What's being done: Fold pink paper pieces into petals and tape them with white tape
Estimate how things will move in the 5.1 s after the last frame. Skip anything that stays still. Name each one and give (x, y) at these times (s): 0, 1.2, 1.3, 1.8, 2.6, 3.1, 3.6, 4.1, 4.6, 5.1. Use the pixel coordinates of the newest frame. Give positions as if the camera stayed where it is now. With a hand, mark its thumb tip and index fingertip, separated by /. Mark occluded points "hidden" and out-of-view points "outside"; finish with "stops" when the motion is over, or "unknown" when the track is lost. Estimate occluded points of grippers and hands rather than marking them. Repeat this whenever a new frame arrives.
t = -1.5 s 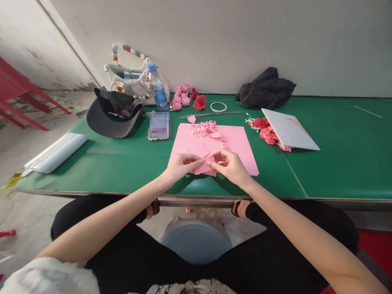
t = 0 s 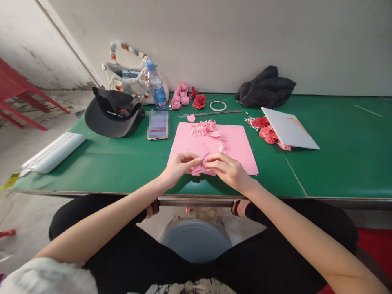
left hand: (204, 161)/(205, 162) (206, 162)/(204, 166) (205, 159)/(203, 164) (205, 165)/(204, 161) (203, 162)/(200, 160) (204, 167)/(201, 159) (205, 167)/(202, 156) (204, 175)/(203, 158) (207, 171)/(208, 171) (206, 171)/(207, 170)
right hand: (212, 168)/(205, 170) (204, 166)/(208, 170) (208, 162)/(205, 162) (207, 169)/(206, 170) (206, 166)/(210, 165) (205, 165)/(209, 164) (204, 169)/(207, 154) (206, 165)/(202, 159) (206, 163)/(206, 162) (210, 166)/(204, 167)

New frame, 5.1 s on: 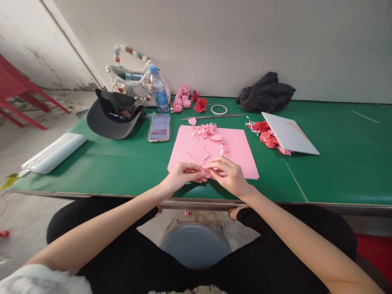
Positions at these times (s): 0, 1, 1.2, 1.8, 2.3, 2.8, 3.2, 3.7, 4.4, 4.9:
left hand: (207, 174)/(207, 174) (206, 173)/(208, 173) (207, 173)/(209, 173) (205, 171)/(207, 171) (205, 171)/(207, 171) (205, 169)/(207, 170) (205, 169)/(208, 171) (205, 168)/(205, 170) (201, 165)/(199, 167) (200, 162)/(198, 163)
right hand: (211, 169)/(204, 170) (210, 172)/(202, 168) (207, 167)/(206, 163) (208, 166)/(203, 165) (206, 166)/(204, 164) (206, 163)/(204, 163) (206, 165)/(205, 167) (206, 165)/(205, 168) (204, 164)/(212, 175) (196, 171)/(199, 177)

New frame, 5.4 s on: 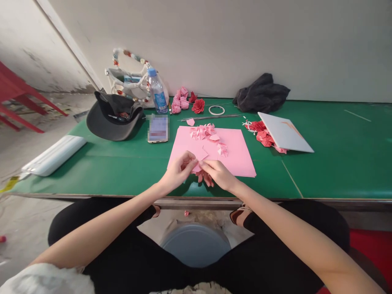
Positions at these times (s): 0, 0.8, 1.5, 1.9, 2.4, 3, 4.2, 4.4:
small pink paper petal piece: (198, 167) (204, 160) (212, 148) hidden hidden hidden hidden hidden
small pink paper petal piece: hidden hidden hidden (201, 146) (196, 160) (201, 168) stops
left hand: (200, 161)/(196, 165) (194, 159)/(197, 157) (191, 153)/(194, 151) (192, 152)/(191, 146) (194, 152)/(198, 160) (204, 170)/(204, 171) (205, 173)/(205, 172) (202, 168)/(206, 171)
right hand: (198, 163)/(198, 175) (198, 162)/(202, 167) (199, 169)/(195, 156) (207, 153)/(198, 151) (202, 159)/(201, 155) (201, 161)/(199, 165) (200, 166)/(199, 167) (200, 165)/(201, 165)

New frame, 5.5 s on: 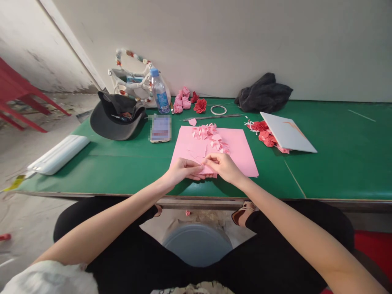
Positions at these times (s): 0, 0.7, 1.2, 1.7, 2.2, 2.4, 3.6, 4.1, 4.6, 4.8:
left hand: (206, 167)/(206, 171) (202, 159)/(204, 161) (202, 160)/(202, 162) (202, 159)/(201, 162) (202, 160)/(201, 162) (202, 161)/(201, 162) (205, 166)/(201, 166) stops
right hand: (203, 160)/(204, 165) (207, 163)/(201, 163) (203, 161)/(202, 160) (201, 164)/(200, 163) (200, 165)/(200, 164) (200, 166)/(200, 165) (201, 173)/(202, 173) (201, 173)/(204, 169) (200, 174)/(211, 168) (201, 173)/(213, 167)

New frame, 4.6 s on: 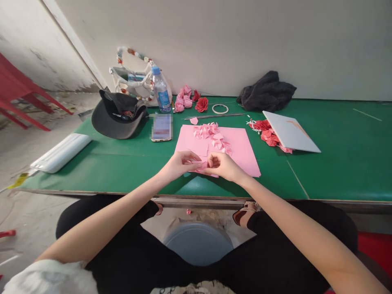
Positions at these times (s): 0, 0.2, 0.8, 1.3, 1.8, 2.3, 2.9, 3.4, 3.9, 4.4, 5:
left hand: (205, 165)/(201, 164) (206, 165)/(202, 165) (205, 166)/(203, 158) (209, 174)/(206, 164) (208, 169)/(208, 168) (207, 168)/(207, 168) (206, 166)/(206, 167) (208, 168)/(207, 169) (208, 168)/(208, 168) (208, 166)/(207, 167) (206, 162)/(208, 166)
right hand: (202, 174)/(213, 167) (203, 172)/(215, 167) (204, 167)/(206, 155) (204, 166)/(205, 166) (209, 162)/(206, 164) (210, 163)/(204, 164) (209, 164)/(204, 166) (205, 162)/(207, 166) (205, 161)/(209, 166) (207, 163)/(205, 161) (206, 159)/(205, 158)

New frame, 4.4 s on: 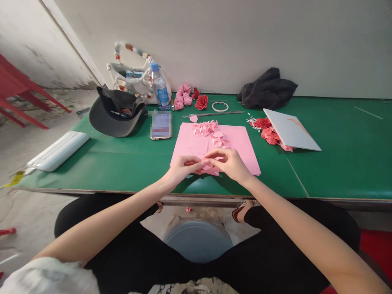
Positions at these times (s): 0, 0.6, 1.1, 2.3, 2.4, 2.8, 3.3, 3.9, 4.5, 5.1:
small pink paper petal piece: (207, 165) (206, 163) (204, 164) (204, 162) (205, 161) (204, 155) (213, 127) stops
small pink paper petal piece: hidden hidden hidden hidden hidden hidden (201, 151) (202, 154) (203, 151) (206, 162)
left hand: (207, 164)/(207, 165) (206, 161)/(207, 164) (204, 161)/(203, 166) (201, 156)/(201, 161) (204, 158)/(202, 159) (203, 160)/(200, 153) (200, 162)/(204, 155) (197, 162)/(204, 155) (194, 146)/(194, 149) (206, 162)/(206, 163)
right hand: (206, 162)/(205, 159) (206, 157)/(205, 156) (204, 158)/(205, 161) (200, 169)/(202, 155) (201, 167)/(202, 152) (205, 159)/(204, 149) (214, 144)/(214, 139) (209, 154)/(204, 154) (208, 151)/(210, 150) (205, 159)/(203, 157)

